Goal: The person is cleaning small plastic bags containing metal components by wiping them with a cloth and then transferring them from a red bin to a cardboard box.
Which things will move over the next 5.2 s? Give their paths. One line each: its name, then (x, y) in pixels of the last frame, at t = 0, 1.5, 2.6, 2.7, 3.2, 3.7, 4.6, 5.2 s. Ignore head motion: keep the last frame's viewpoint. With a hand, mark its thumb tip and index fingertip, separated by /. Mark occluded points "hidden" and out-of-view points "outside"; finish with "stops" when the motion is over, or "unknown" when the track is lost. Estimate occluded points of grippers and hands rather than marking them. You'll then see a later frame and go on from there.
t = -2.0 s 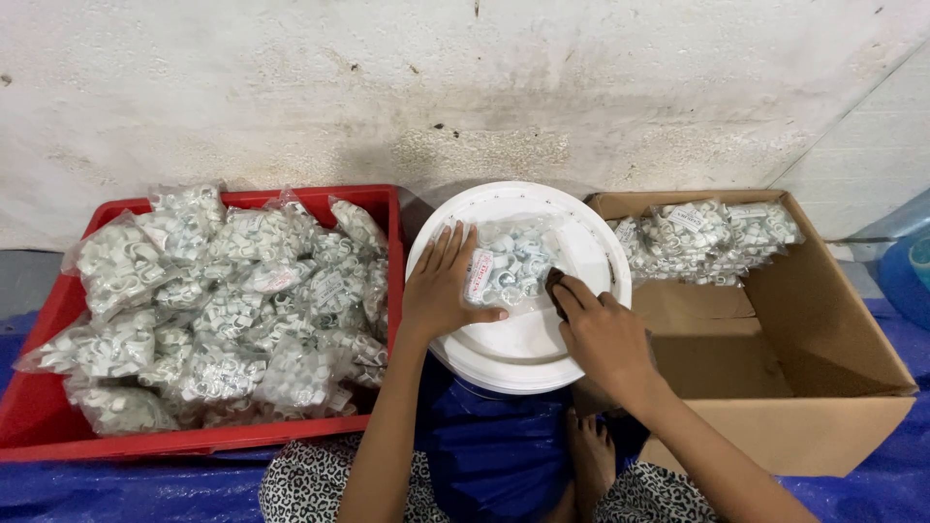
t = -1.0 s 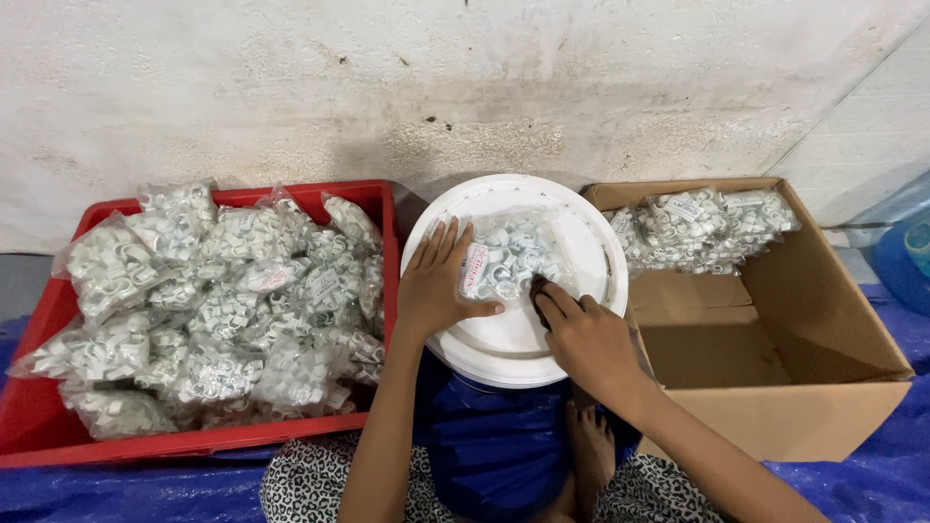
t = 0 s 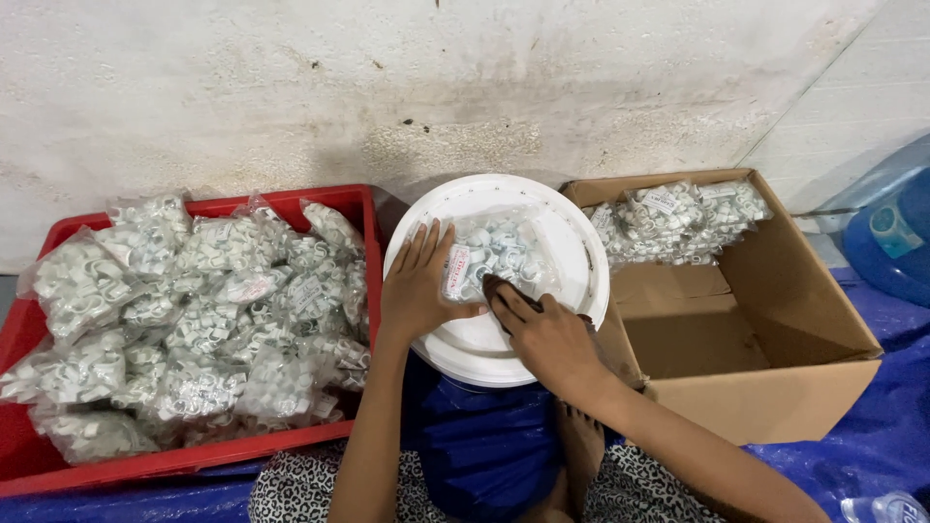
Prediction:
dark wiping cloth: (498, 293) (485, 298) (469, 293) (474, 277) (479, 269) (500, 273) (522, 279) (539, 257)
left hand: (489, 314)/(451, 227) (478, 314)/(448, 227) (469, 318)/(449, 227) (475, 319)/(450, 227) (480, 320)/(451, 228) (485, 319)/(450, 228) stops
right hand: (518, 331)/(491, 300) (509, 336)/(478, 307) (493, 317)/(467, 301) (495, 304)/(469, 284) (502, 301)/(478, 277) (524, 307)/(499, 280) (544, 317)/(522, 288) (561, 286)/(540, 262)

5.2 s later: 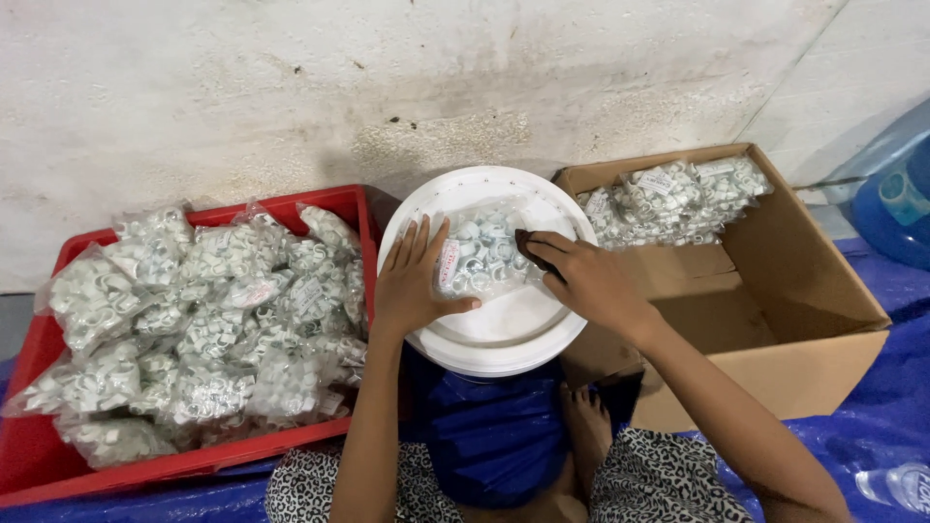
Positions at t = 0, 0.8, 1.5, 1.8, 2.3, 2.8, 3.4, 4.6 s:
dark wiping cloth: (530, 247) (538, 239) (493, 254) (505, 233) (508, 222) (496, 235) (503, 250) (496, 283)
left hand: (483, 309)/(447, 219) (496, 278)/(456, 232) (498, 282)/(460, 213) (505, 281)/(458, 216) (503, 283)/(459, 216) (505, 285)/(461, 215) (502, 284)/(457, 214) (499, 311)/(456, 218)
right hand: (553, 275)/(531, 252) (553, 271)/(536, 245) (522, 284)/(496, 264) (530, 266)/(506, 246) (531, 244)/(509, 222) (518, 256)/(496, 238) (526, 282)/(503, 258) (521, 318)/(496, 294)

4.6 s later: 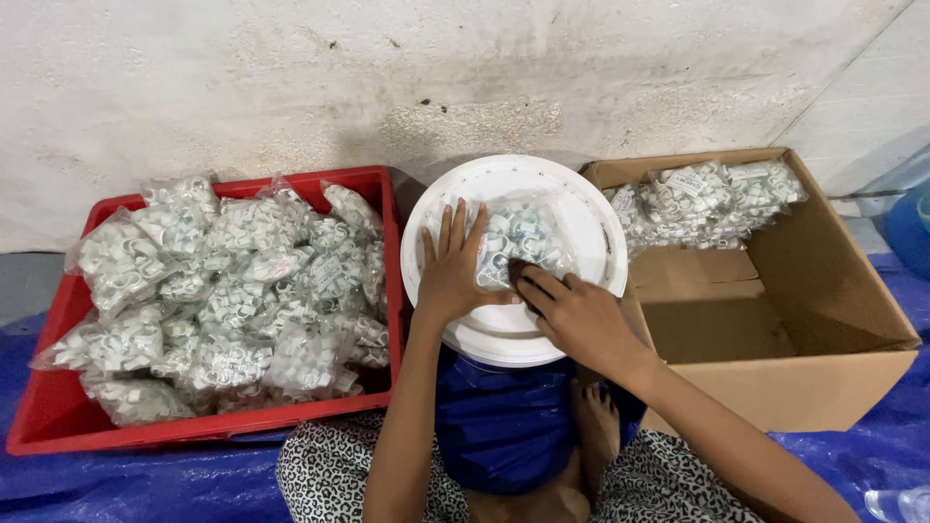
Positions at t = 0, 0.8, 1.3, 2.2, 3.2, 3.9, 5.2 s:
dark wiping cloth: (522, 275) (563, 268) (557, 268) (552, 280) (522, 280) (524, 276) (515, 272)
right hand: (546, 311)/(522, 285) (573, 301)/(562, 272) (571, 307)/(553, 276) (565, 316)/(546, 285) (539, 321)/(517, 291) (544, 316)/(522, 286) (535, 310)/(513, 283)

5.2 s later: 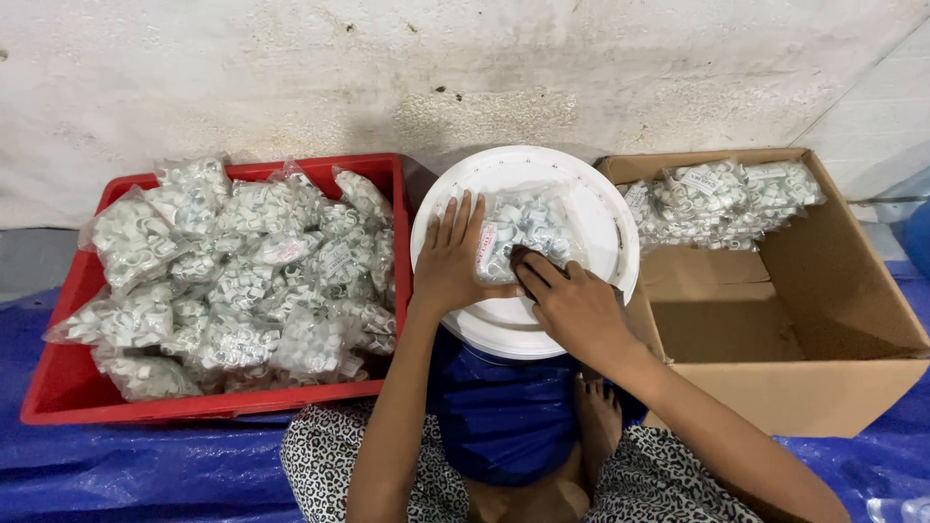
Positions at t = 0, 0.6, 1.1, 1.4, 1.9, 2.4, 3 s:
dark wiping cloth: (525, 261) (522, 258) (523, 266) (530, 261) (522, 257) (508, 252) (500, 262)
right hand: (543, 301)/(522, 272) (539, 299)/(520, 268) (542, 304)/(520, 277) (546, 300)/(527, 270) (542, 295)/(520, 269) (529, 284)/(506, 262) (520, 294)/(498, 275)

